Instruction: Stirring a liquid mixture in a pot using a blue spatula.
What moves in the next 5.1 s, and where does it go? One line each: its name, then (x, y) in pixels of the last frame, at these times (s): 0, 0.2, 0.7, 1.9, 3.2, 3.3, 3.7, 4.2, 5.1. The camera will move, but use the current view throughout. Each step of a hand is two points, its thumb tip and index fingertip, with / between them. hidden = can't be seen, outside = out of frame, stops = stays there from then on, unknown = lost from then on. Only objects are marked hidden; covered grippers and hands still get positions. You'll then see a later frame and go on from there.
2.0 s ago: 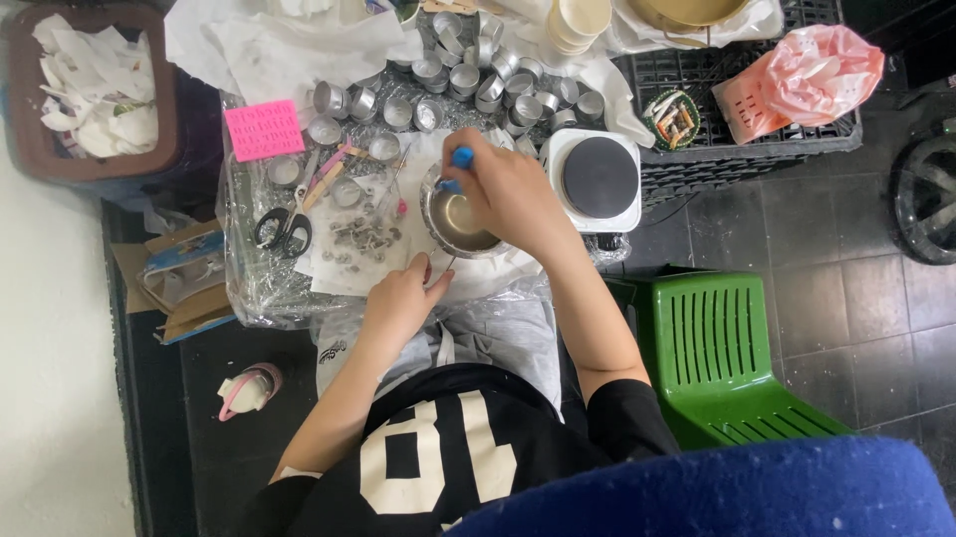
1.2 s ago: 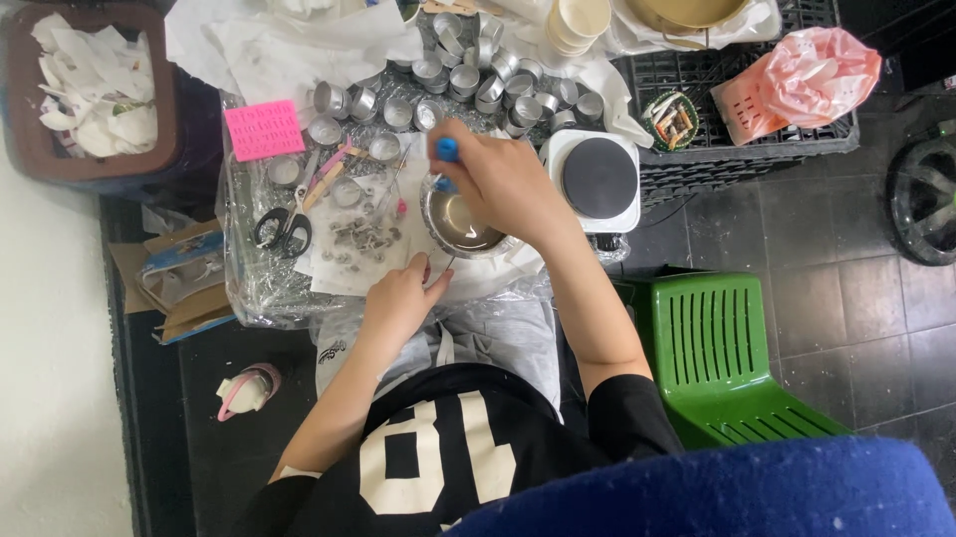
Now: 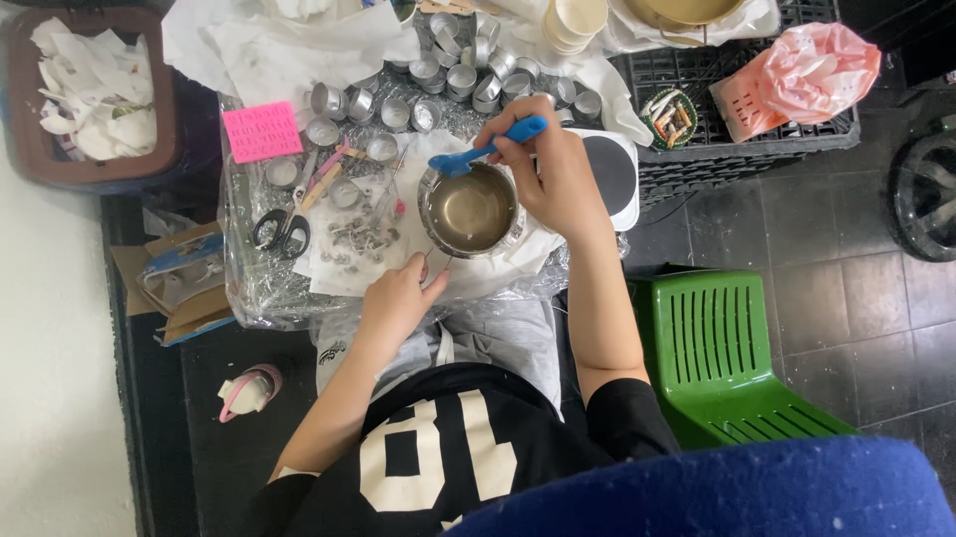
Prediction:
blue silicone spatula: (484, 151) (482, 154) (484, 164) (456, 187) (528, 202) (529, 202) (530, 218) (524, 237) (506, 229)
right hand: (502, 136)/(505, 121) (498, 139)/(500, 124) (498, 151)/(500, 134) (462, 195)/(455, 180) (557, 220)/(560, 210) (551, 226)/(553, 216) (536, 245)/(536, 230) (530, 255)/(535, 244) (524, 250)/(528, 242)

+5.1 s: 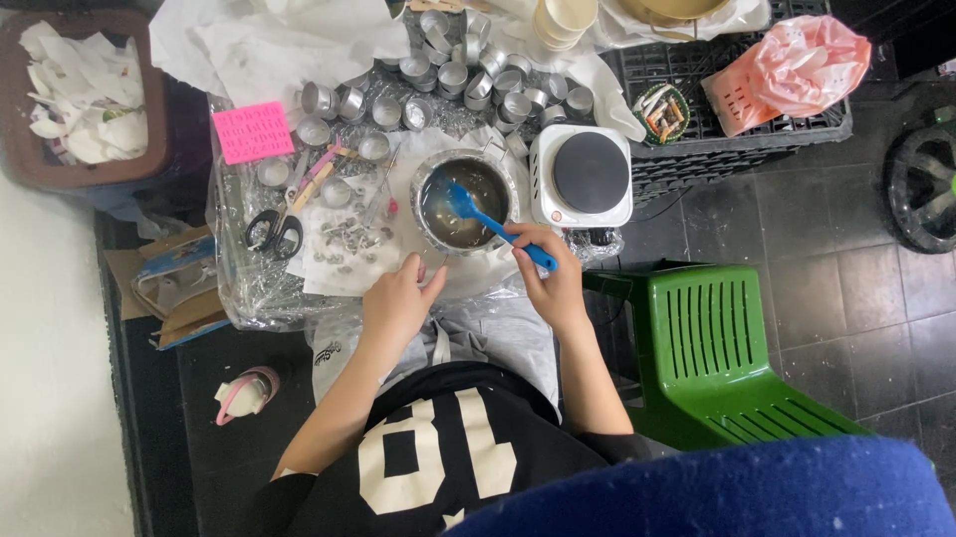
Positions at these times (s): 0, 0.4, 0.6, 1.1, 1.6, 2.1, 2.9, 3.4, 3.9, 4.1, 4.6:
blue silicone spatula: (497, 228) (509, 227) (508, 229) (506, 226) (510, 224) (528, 223) (542, 237) (533, 247) (550, 244) (550, 256) (514, 262)
right hand: (516, 249)/(519, 241) (537, 256)/(534, 252) (537, 252)/(536, 248) (533, 242)/(534, 239) (537, 241)/(536, 232) (564, 249)/(562, 243) (581, 259)/(578, 256) (560, 272)/(557, 271) (590, 278)/(588, 272) (588, 297)/(589, 290) (539, 303)/(543, 300)

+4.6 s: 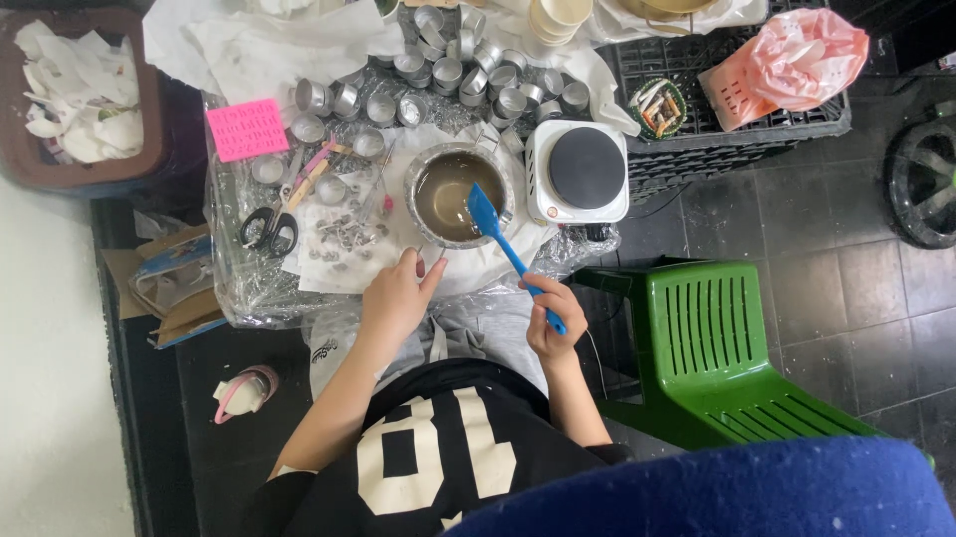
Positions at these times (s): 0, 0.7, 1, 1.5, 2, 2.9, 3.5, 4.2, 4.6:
blue silicone spatula: (512, 257) (523, 247) (508, 251) (530, 241) (512, 244) (520, 222) (530, 178) (510, 193) (520, 206)
right hand: (537, 298)/(541, 295) (544, 280)/(547, 280) (533, 279)/(535, 279) (559, 270)/(562, 264) (547, 277)/(551, 269) (544, 233)/(547, 231) (550, 187)/(563, 181) (527, 210)/(543, 214) (539, 221)/(556, 221)

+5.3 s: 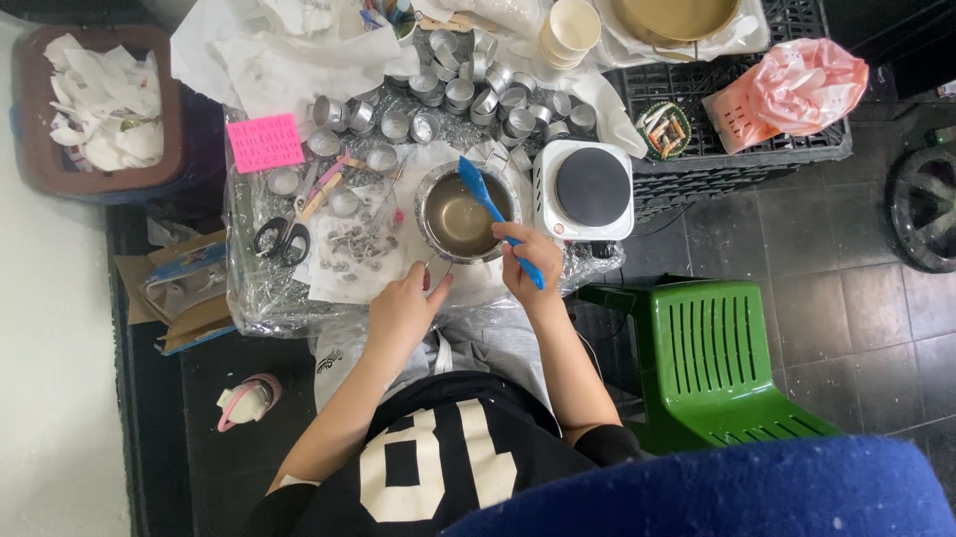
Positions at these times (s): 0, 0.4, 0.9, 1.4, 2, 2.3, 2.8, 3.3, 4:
blue silicone spatula: (497, 218) (513, 234) (521, 223) (494, 225) (500, 229) (494, 232) (502, 255) (483, 245) (535, 228)
right hand: (507, 237)/(522, 246) (532, 253)/(545, 256) (535, 241)/(549, 252) (512, 244)/(524, 248) (524, 247)/(535, 251) (516, 245)/(526, 249) (525, 266)/(534, 265) (492, 260)/(505, 255) (547, 239)/(563, 238)

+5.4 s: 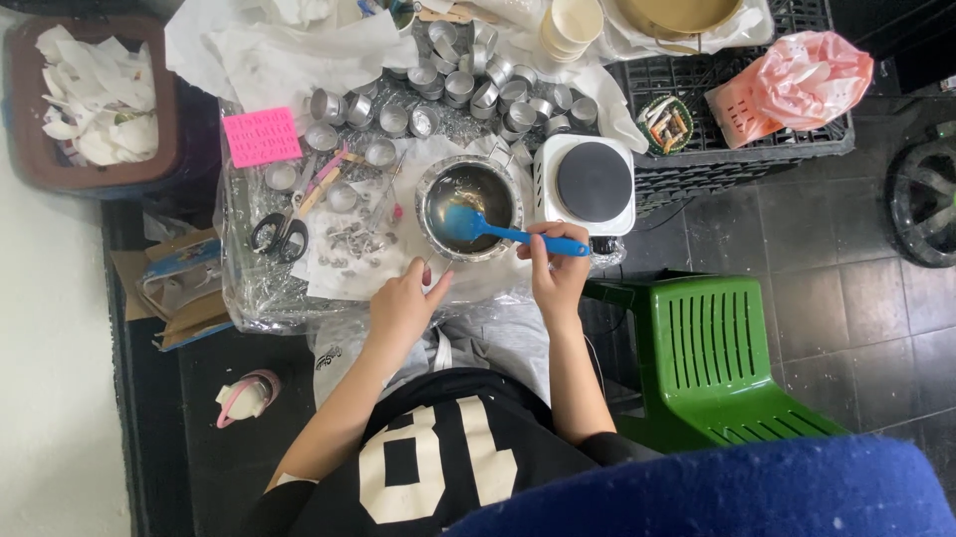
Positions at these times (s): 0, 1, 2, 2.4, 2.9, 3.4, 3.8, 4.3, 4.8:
blue silicone spatula: (514, 234) (507, 235) (518, 235) (536, 226) (511, 229) (542, 224) (530, 229) (517, 228) (550, 227)
left hand: (449, 276)/(423, 283) (459, 275)/(450, 273) stops
right hand: (534, 239)/(549, 232) (521, 245)/(531, 245) (542, 243)/(552, 240) (550, 247)/(562, 245) (533, 241)/(545, 235) (562, 253)/(579, 249) (542, 253)/(550, 253) (549, 245)/(555, 238) (577, 264)/(594, 261)

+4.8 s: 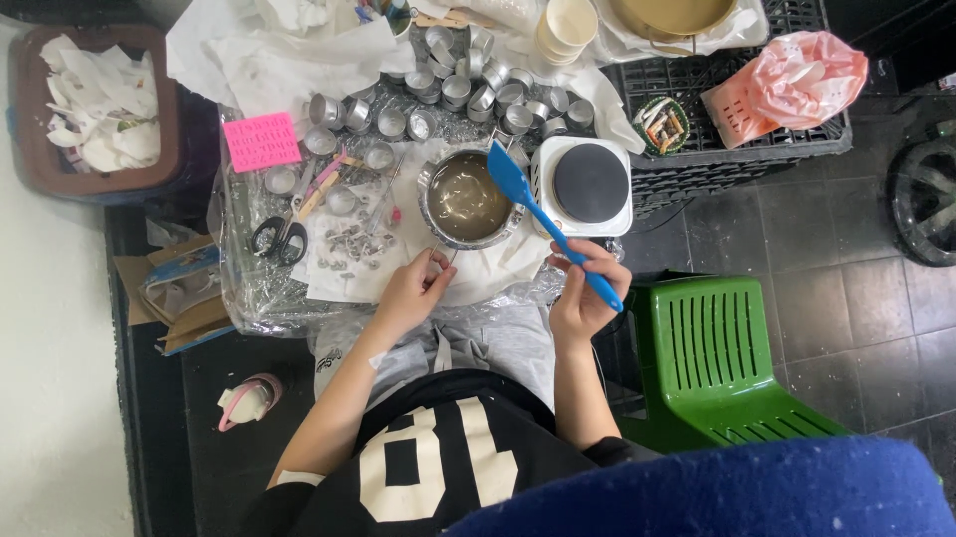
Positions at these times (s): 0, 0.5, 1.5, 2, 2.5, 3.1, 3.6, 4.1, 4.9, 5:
blue silicone spatula: (548, 225) (549, 225) (525, 223) (541, 228) (528, 228) (513, 228) (544, 222) (535, 227) (524, 225) (532, 223)
right hand: (575, 262)/(592, 259) (576, 265)/(592, 265) (558, 243)/(571, 236) (565, 272)/(586, 270) (542, 254)/(551, 255) (557, 243)/(561, 238) (577, 255)/(593, 252) (558, 260)/(573, 261) (560, 248)/(572, 246) (566, 251)/(582, 249)

